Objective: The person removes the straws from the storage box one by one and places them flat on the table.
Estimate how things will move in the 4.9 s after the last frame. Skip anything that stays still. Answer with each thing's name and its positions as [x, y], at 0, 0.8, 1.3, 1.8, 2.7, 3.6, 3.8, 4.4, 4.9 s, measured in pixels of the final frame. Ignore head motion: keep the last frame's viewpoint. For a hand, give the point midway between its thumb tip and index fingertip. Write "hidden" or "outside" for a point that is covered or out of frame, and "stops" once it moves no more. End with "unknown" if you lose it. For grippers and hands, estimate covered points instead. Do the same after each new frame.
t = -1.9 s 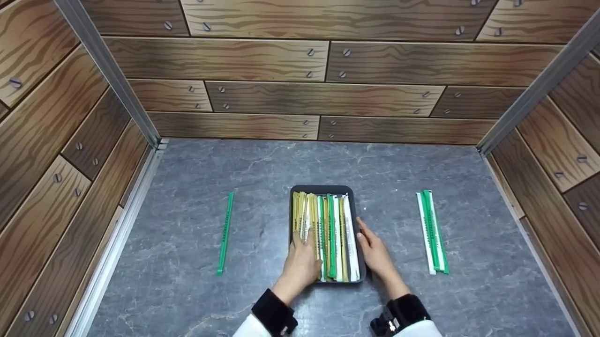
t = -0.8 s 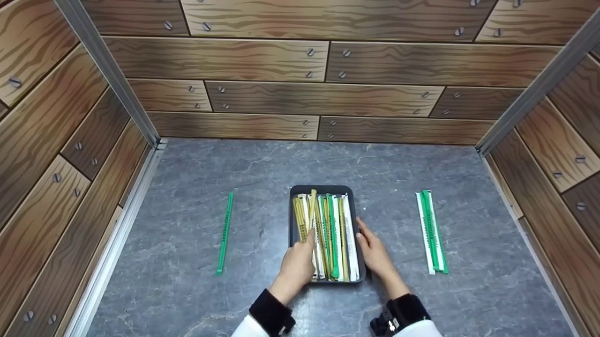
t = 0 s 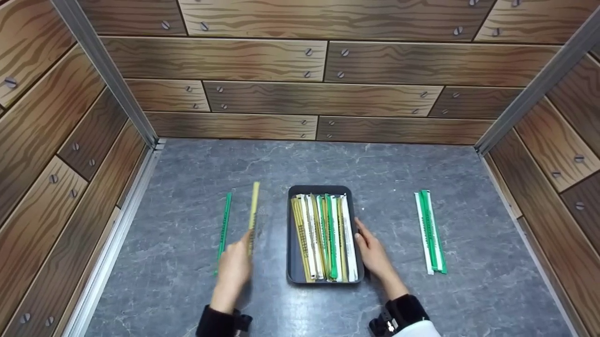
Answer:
yellow wrapped straw: [253, 218] [233, 233] [229, 235] stops
yellow wrapped straw: hidden hidden hidden hidden [301, 234] [302, 232] [305, 227] [258, 216] [214, 230]
left hand: [259, 244] [243, 252] [241, 252] [274, 241] [313, 246] [313, 253] [310, 248] [263, 237] [223, 243]

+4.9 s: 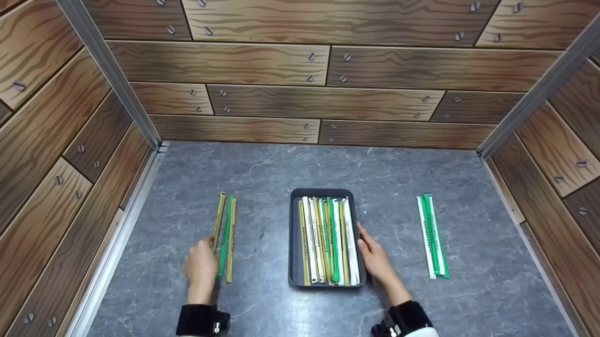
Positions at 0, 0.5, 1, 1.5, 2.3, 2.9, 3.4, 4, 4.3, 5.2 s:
white wrapped straw: [308, 239] [308, 239] [308, 239] [308, 239] [308, 236] [305, 231] [304, 229] [302, 219] [291, 214] [217, 230]
left hand: [225, 245] [225, 247] [228, 250] [278, 241] [327, 246] [318, 247] [316, 246] [307, 240] [296, 236] [226, 243]

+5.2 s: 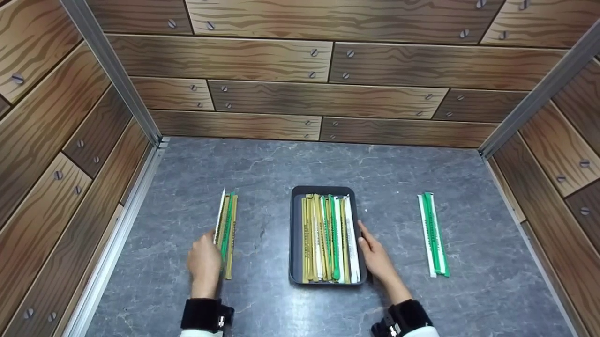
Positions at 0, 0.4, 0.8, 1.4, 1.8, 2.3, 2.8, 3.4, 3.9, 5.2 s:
white wrapped straw: hidden hidden hidden hidden hidden hidden [313, 231] [314, 231] [314, 227] [291, 210]
left hand: [226, 239] [222, 246] [226, 245] [262, 228] [321, 245] [318, 251] [321, 253] [324, 254] [321, 253] [294, 246]

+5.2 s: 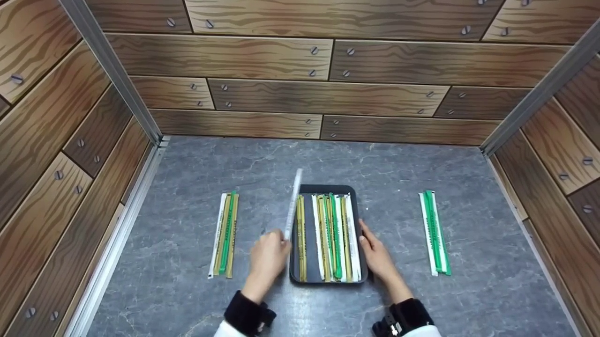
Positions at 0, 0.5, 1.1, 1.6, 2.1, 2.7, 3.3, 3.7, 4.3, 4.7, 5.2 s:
white wrapped straw: [292, 209] [251, 216] [233, 230] [235, 232] [241, 233] stops
yellow wrapped straw: [302, 237] [302, 237] [302, 237] [302, 237] [302, 237] [303, 233] [303, 233] [304, 233] [306, 231] [305, 226] [260, 220]
left hand: [295, 245] [255, 249] [242, 252] [242, 249] [297, 246] [313, 249] [315, 250] [315, 249] [315, 245] [310, 243] [268, 237]

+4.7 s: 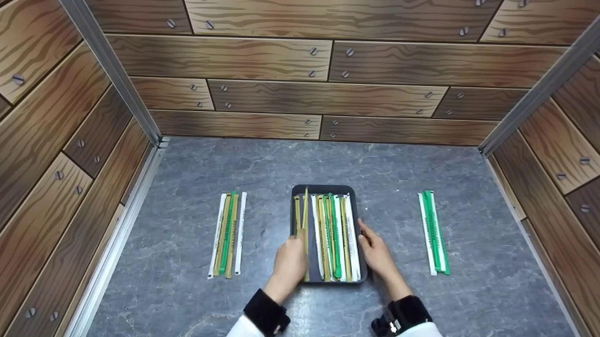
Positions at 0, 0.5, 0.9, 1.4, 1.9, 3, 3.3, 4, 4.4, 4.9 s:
yellow wrapped straw: [305, 226] [259, 220] [233, 228] [236, 232] stops
left hand: [310, 243] [268, 237] [243, 242] [244, 243] [263, 234] [301, 232] stops
right hand: [366, 229] [366, 229] [366, 229] [366, 229] [366, 230] [365, 230] [363, 228] [339, 249] stops

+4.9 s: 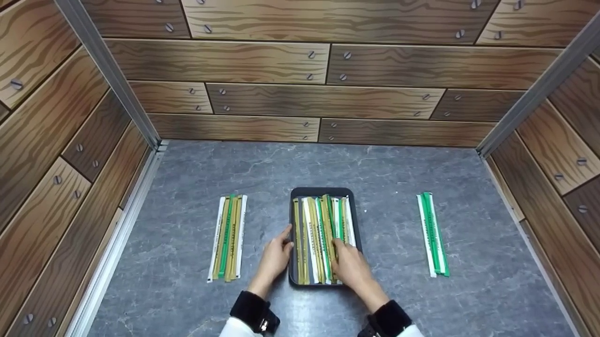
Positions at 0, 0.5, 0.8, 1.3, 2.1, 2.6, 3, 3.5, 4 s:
green wrapped straw: [337, 232] [349, 218] [374, 214] [408, 226] [414, 234] stops
right hand: [342, 251] [354, 236] [383, 230] [417, 242] [421, 241] [366, 240] [350, 253] stops

